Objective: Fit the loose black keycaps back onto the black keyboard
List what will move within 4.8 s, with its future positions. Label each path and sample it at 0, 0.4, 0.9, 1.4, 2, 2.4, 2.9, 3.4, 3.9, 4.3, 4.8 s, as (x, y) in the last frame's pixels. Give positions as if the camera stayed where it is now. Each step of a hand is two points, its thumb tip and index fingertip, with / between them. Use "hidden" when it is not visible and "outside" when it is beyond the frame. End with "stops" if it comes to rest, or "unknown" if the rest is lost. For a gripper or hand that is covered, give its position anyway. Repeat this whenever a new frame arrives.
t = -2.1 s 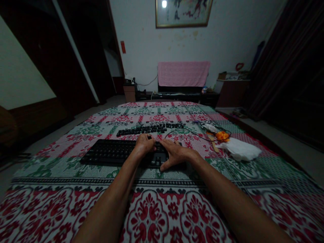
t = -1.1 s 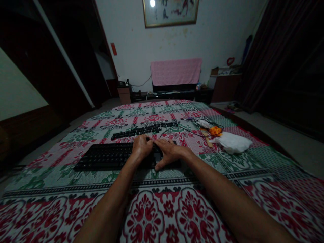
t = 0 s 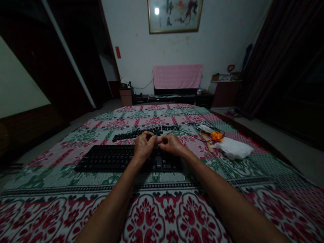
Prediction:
small black prying tool: (148, 136) (143, 135) (142, 135) (142, 135) (144, 135) (155, 138) (172, 136) (166, 140) (161, 142) (158, 143) (162, 143)
black keycap: (157, 140) (166, 130) (166, 133) (164, 132) hidden hidden hidden hidden hidden hidden hidden
left hand: (154, 136)/(154, 136) (148, 133)/(148, 134) (147, 133)/(147, 133) (148, 134)/(148, 135) (148, 135)/(147, 134) (152, 135)/(154, 135) (148, 144)/(149, 139) (146, 145)/(149, 144) stops
right hand: (160, 145)/(159, 145) (166, 131)/(166, 130) (166, 133)/(166, 134) (165, 132)/(165, 131) (157, 133)/(156, 133) (153, 141)/(150, 137) (165, 138)/(165, 138) (162, 145)/(161, 147) (157, 146)/(158, 150) stops

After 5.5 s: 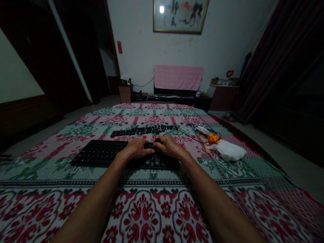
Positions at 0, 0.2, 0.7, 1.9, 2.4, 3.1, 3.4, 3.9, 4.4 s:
right hand: (156, 144)/(153, 146) (156, 144)/(154, 146) (156, 140)/(155, 143) (154, 143)/(152, 145) (152, 142)/(153, 145) (154, 140)/(153, 144) (151, 139)/(154, 146) (151, 140)/(153, 146) (153, 137)/(155, 143)

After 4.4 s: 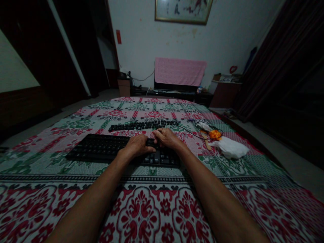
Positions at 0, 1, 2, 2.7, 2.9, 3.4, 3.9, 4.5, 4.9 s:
small black prying tool: (156, 135) (158, 134) (160, 132) (162, 128) (161, 128) (160, 127) (159, 129) stops
left hand: (154, 150)/(149, 142) (154, 150)/(149, 142) (155, 146)/(147, 140) (153, 145)/(153, 137) (153, 140)/(155, 136) (151, 138)/(151, 139) (150, 131)/(150, 132) stops
right hand: (153, 132)/(154, 139) (155, 135)/(155, 139) (157, 133)/(155, 133) (158, 128)/(157, 127) (156, 126)/(155, 127) (156, 128)/(154, 128) (155, 131)/(153, 130) (154, 131)/(151, 129) (154, 131)/(151, 129)

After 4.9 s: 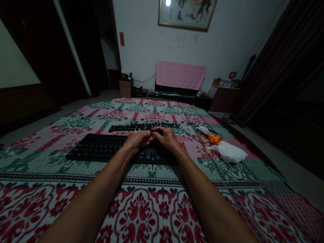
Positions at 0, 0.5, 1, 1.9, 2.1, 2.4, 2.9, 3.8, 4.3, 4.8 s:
small black prying tool: (159, 132) (158, 132) (173, 126) (170, 123) (170, 124) (170, 124) (169, 125) (178, 127) (188, 133) (188, 132)
black keycap: (152, 134) (152, 133) (169, 128) (167, 127) (167, 127) (167, 128) (167, 128) hidden hidden hidden
black keyboard cable: (182, 131) (182, 131) (182, 131) (182, 131) (182, 131) (182, 131) (182, 131) (174, 130) (184, 135) (182, 135)
left hand: (151, 134)/(151, 134) (153, 135)/(152, 136) (147, 133)/(148, 131) (146, 134)/(148, 132) (147, 134)/(148, 132) (147, 134)/(148, 132) (147, 135)/(148, 133) (145, 138)/(145, 140) (146, 140)/(145, 142) (148, 142)/(147, 147)
right hand: (154, 133)/(152, 131) (154, 135)/(151, 130) (170, 129)/(169, 127) (169, 127)/(168, 125) (169, 128)/(168, 126) (168, 128)/(168, 127) (168, 129)/(168, 127) (178, 129)/(178, 130) (188, 135)/(189, 136) (187, 133)/(188, 135)

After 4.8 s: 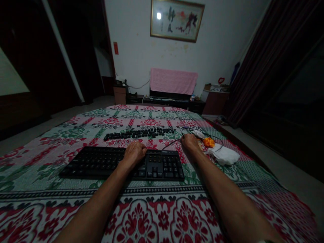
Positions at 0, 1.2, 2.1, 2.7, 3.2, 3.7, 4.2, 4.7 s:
small black prying tool: (183, 137) (178, 141) (173, 144) (175, 143) (173, 144) (169, 146) stops
black keyboard cable: (178, 140) (196, 149) stops
left hand: (145, 149)/(144, 155) (147, 153)/(146, 154) (145, 150)/(145, 148) (145, 150)/(145, 148) (145, 150)/(145, 147) (145, 150)/(145, 147) (145, 150)/(145, 148) (145, 151)/(145, 151)
right hand: (183, 138)/(184, 140) (174, 144)/(171, 144) (169, 146)/(168, 146) (170, 146)/(170, 149) (167, 147)/(167, 147) (164, 148)/(165, 149) (163, 151)/(162, 151) (165, 152)/(162, 152)

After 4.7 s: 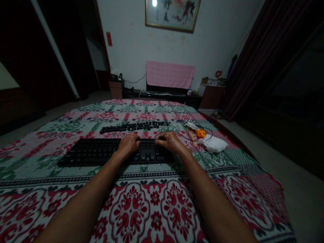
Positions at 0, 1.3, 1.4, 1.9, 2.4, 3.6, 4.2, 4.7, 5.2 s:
small black prying tool: (161, 138) (159, 136) (159, 135) (157, 133) (156, 135) (148, 134) (142, 130) (146, 129) (147, 128)
left hand: (140, 141)/(140, 142) (144, 140)/(144, 138) (148, 142)/(149, 138) (158, 139)/(159, 141) (159, 138)/(158, 141) (152, 138)/(150, 137) (148, 135)/(146, 133) (154, 132)/(150, 132) (155, 129)/(152, 128)
right hand: (158, 142)/(156, 142) (156, 141)/(155, 141) (155, 138)/(154, 139) (157, 130)/(156, 133) (165, 155)/(161, 133) (155, 161)/(152, 136) (153, 154)/(151, 136) (154, 139)/(152, 137) (156, 136)/(155, 133)

